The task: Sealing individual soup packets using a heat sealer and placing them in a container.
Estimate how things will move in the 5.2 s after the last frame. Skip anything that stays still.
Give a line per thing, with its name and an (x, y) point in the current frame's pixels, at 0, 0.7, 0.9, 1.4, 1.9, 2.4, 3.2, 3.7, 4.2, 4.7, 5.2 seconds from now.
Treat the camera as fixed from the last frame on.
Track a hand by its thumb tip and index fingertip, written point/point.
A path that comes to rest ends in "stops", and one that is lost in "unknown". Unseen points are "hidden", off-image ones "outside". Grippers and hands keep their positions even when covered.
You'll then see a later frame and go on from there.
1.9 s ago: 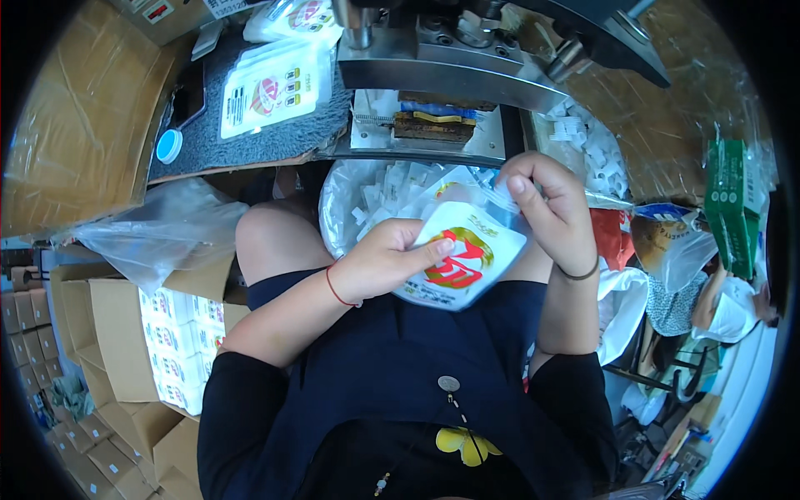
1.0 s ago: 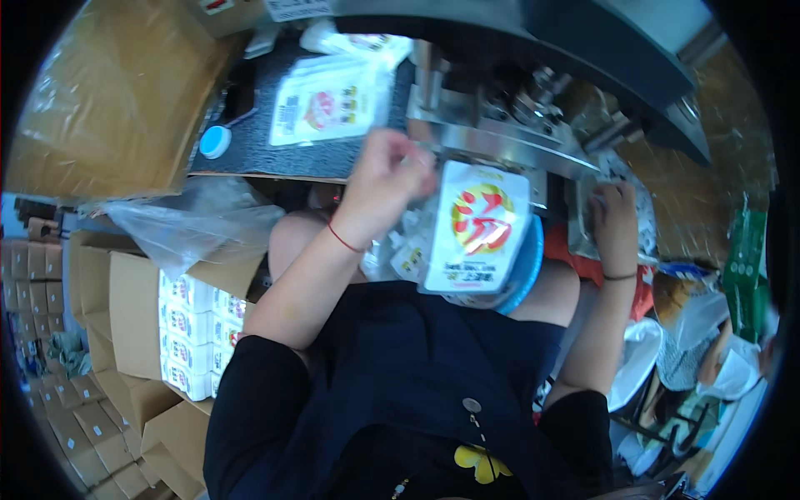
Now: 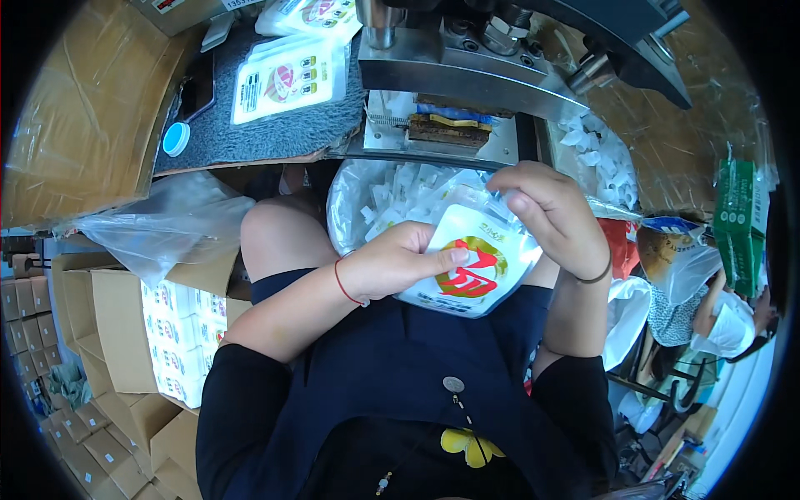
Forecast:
printed soup pouch: (470, 262) (448, 195) (448, 195) hidden hidden hidden hidden hidden hidden hidden hidden
printed soup pouch: (282, 84) (302, 106) (334, 152) (468, 259) (448, 194) (446, 193) hidden hidden hidden hidden hidden
printed soup pouch: hidden hidden (283, 83) (283, 83) (283, 83) (353, 159) (450, 199) (438, 198) (438, 198) hidden hidden
printed soup pouch: hidden hidden hidden hidden hidden (279, 81) (279, 81) (314, 116) (295, 110) stops
clear plastic bag of pouches: (390, 204) (390, 204) (390, 204) (390, 204) (390, 204) (390, 204) (390, 204) (390, 204) (390, 204) (411, 220) (446, 224)
white plastic spout: hidden (575, 155) (582, 163) (505, 202) hidden hidden hidden hidden hidden hidden hidden
white plastic spout: hidden hidden hidden hidden hidden hidden (467, 123) (462, 136) (457, 149) hidden hidden
left hand: (464, 255)/(472, 256) (325, 143)/(314, 101) (319, 167)/(326, 146) (455, 247)/(462, 250) (431, 177)/(431, 161) (328, 173)/(344, 164) (450, 207)/(462, 192) (340, 162)/(341, 121) (305, 180)/(296, 152) (324, 213)/(319, 217) (451, 291)/(435, 290)
right hand: (508, 198)/(498, 189) (575, 161)/(576, 146) (575, 165)/(578, 156) (508, 183)/(503, 178) (569, 159)/(569, 144) (606, 158)/(605, 148) (584, 160)/(579, 139) (595, 169)/(597, 156) (477, 273)/(479, 254) (410, 207)/(426, 196) (534, 212)/(520, 209)

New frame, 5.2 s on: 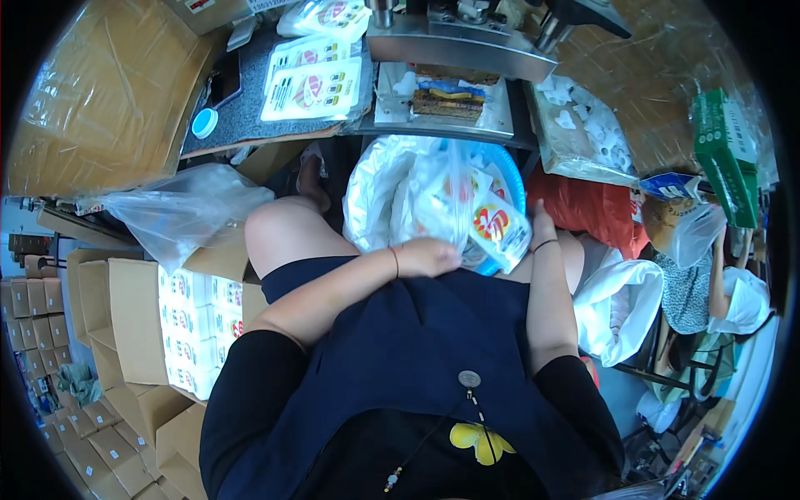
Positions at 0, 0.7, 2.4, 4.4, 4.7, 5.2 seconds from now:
clear plastic bag of pouches: (452, 206) (467, 213) (414, 176) (422, 178) (414, 179) (423, 174)
left hand: (459, 264)/(444, 266) (411, 201)/(432, 202) (448, 207)/(452, 196) (449, 215)/(452, 209) (447, 213)/(442, 207) (432, 234)/(425, 230)
right hand: (537, 196)/(524, 195) (547, 193)/(543, 200) (440, 210)/(442, 195) (445, 219)/(438, 203) (453, 211)/(451, 205) (451, 199)/(451, 187)

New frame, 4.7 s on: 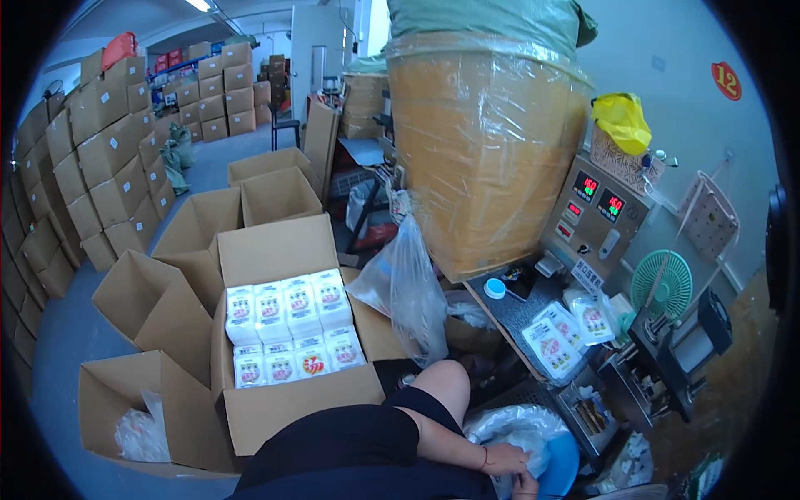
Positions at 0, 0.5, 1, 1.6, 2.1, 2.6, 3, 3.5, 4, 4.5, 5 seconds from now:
clear plastic bag of pouches: (515, 440) (521, 442) (528, 458) (178, 264) (128, 427) hidden hidden hidden hidden hidden hidden
clear plastic liner bag: hidden hidden hidden (511, 430) (511, 430) (511, 430) (514, 436) (516, 442) (523, 462) (542, 463) (541, 468)
blue plastic basin: (525, 456) (525, 456) (525, 456) (525, 456) (521, 466) (510, 464) (518, 462) (531, 459) stops
left hand: (519, 471)/(518, 466) (492, 474)/(491, 469) (548, 425)/(551, 429) (175, 286)/(187, 289) (469, 367)/(475, 353) (478, 409)/(475, 417) (495, 413)/(490, 413) (493, 443)/(500, 439) (522, 475)/(530, 468) (535, 467)/(536, 466) (510, 432)/(516, 428)
right hand: (513, 476)/(514, 472) (517, 469)/(524, 464) (581, 445)/(576, 440) (555, 417)/(550, 423) (539, 463)/(543, 462) (556, 494)/(554, 497) (563, 483)/(568, 486) (544, 467)/(545, 467) (572, 493)/(572, 489) (575, 483)/(575, 483) outside

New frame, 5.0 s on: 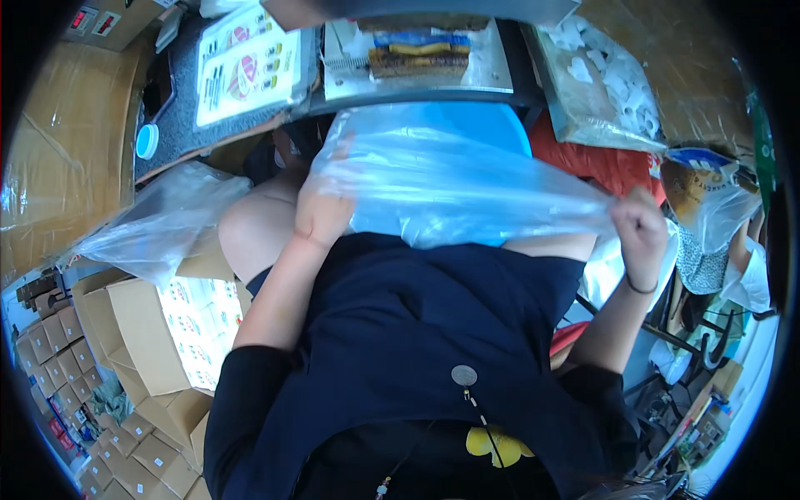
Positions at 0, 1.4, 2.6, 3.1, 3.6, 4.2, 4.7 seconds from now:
clear plastic liner bag: (450, 181) (421, 156) (424, 153) (418, 139) (422, 158) (422, 150) (436, 176)
blue plastic basin: (431, 169) (431, 169) (431, 169) (431, 169) (431, 169) (425, 153) (431, 174)
left hand: (363, 175)/(364, 157) (340, 177)/(337, 158) (355, 228)/(360, 220) (351, 202)/(351, 192) (337, 260)/(345, 243) (362, 246)/(367, 237) (344, 241)/(332, 216)
right hand: (612, 212)/(610, 213) (499, 194)/(507, 168) (486, 224)/(487, 217) (479, 218)/(483, 200) (489, 240)/(499, 233) (432, 215)/(428, 206) (440, 255)/(428, 246)

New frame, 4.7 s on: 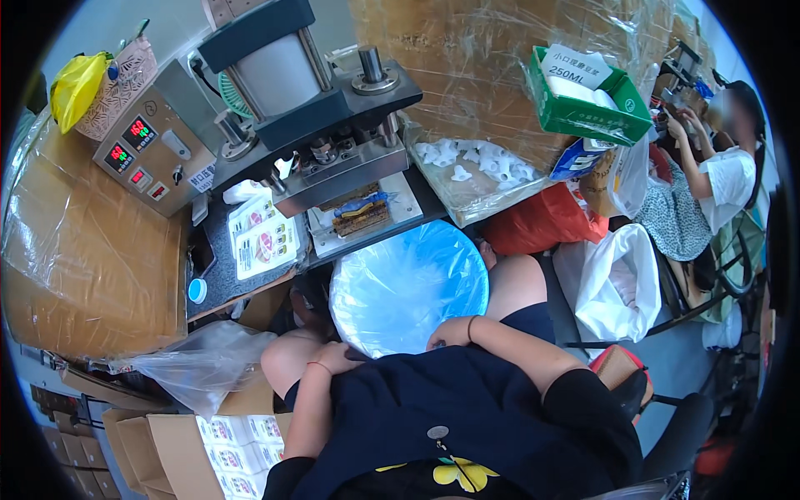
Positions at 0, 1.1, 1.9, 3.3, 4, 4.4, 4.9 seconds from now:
printed soup pouch: (265, 247) (341, 273) (417, 299) hidden hidden hidden hidden
printed soup pouch: hidden (257, 245) (257, 245) (369, 278) (377, 261) stops
printed soup pouch: hidden (244, 223) (244, 223) (244, 223) (244, 223) (248, 229) (281, 270)
white plastic spout: hidden (462, 192) (412, 242) hidden hidden hidden hidden
white plastic spout: hidden hidden hidden (427, 226) (382, 201) (381, 204) (380, 208)
left hand: (363, 365)/(351, 351) (324, 283)/(330, 279) (412, 314)/(425, 307) (364, 290)/(361, 294) (376, 265)/(387, 250) (271, 224)/(252, 212) (290, 289)/(297, 267)
right hand: (440, 353)/(429, 351) (456, 191)/(458, 180) (419, 230)/(413, 220) (393, 235)/(390, 227) (479, 177)/(480, 162) (458, 174)/(451, 148) (459, 177)/(460, 177)

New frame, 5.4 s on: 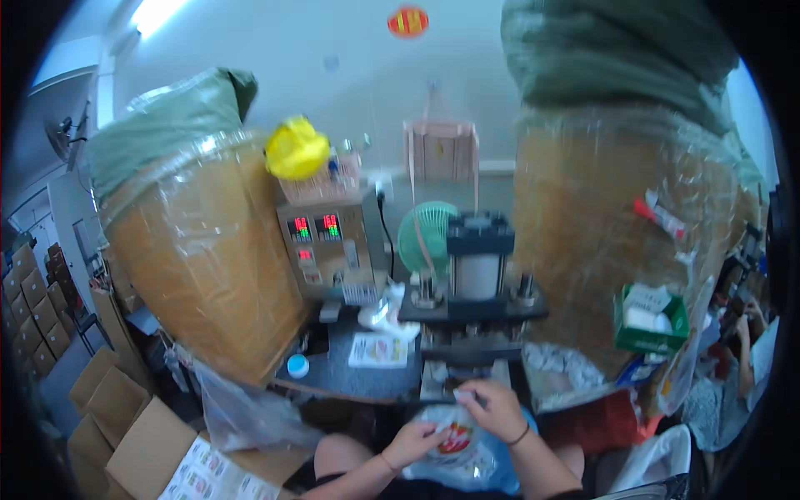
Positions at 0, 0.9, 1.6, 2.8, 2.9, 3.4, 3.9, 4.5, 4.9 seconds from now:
printed soup pouch: (448, 440) (473, 431) (472, 421) hidden hidden hidden hidden hidden hidden
printed soup pouch: (379, 350) (379, 350) (389, 383) (475, 432) (476, 442) (476, 442) (476, 442) (476, 442) hidden
printed soup pouch: hidden hidden hidden hidden hidden hidden hidden (375, 381) (460, 427)
stack of printed pouches: (390, 317) (390, 317) (390, 317) (390, 317) (390, 317) (401, 322) (368, 351) stops
white plastic spout: (461, 397) (477, 385) hidden hidden hidden hidden hidden hidden hidden
white plastic spout: hidden hidden hidden hidden hidden hidden hidden (546, 402) (486, 394)
left hand: (448, 434)/(445, 436) (466, 432)/(476, 427) (398, 402)/(403, 381) (453, 407)/(456, 404) (418, 368)/(414, 361) (403, 312)/(401, 308) (377, 349)/(366, 333) (393, 401)/(390, 378) (453, 428)/(446, 435)
right hand: (468, 398)/(468, 392) (549, 375)/(549, 362) (558, 371)/(557, 363) (550, 374)/(551, 364) (555, 373)/(556, 364) (555, 375)/(556, 367) (553, 370)/(554, 360) (548, 399)/(552, 394) (485, 393)/(488, 392)

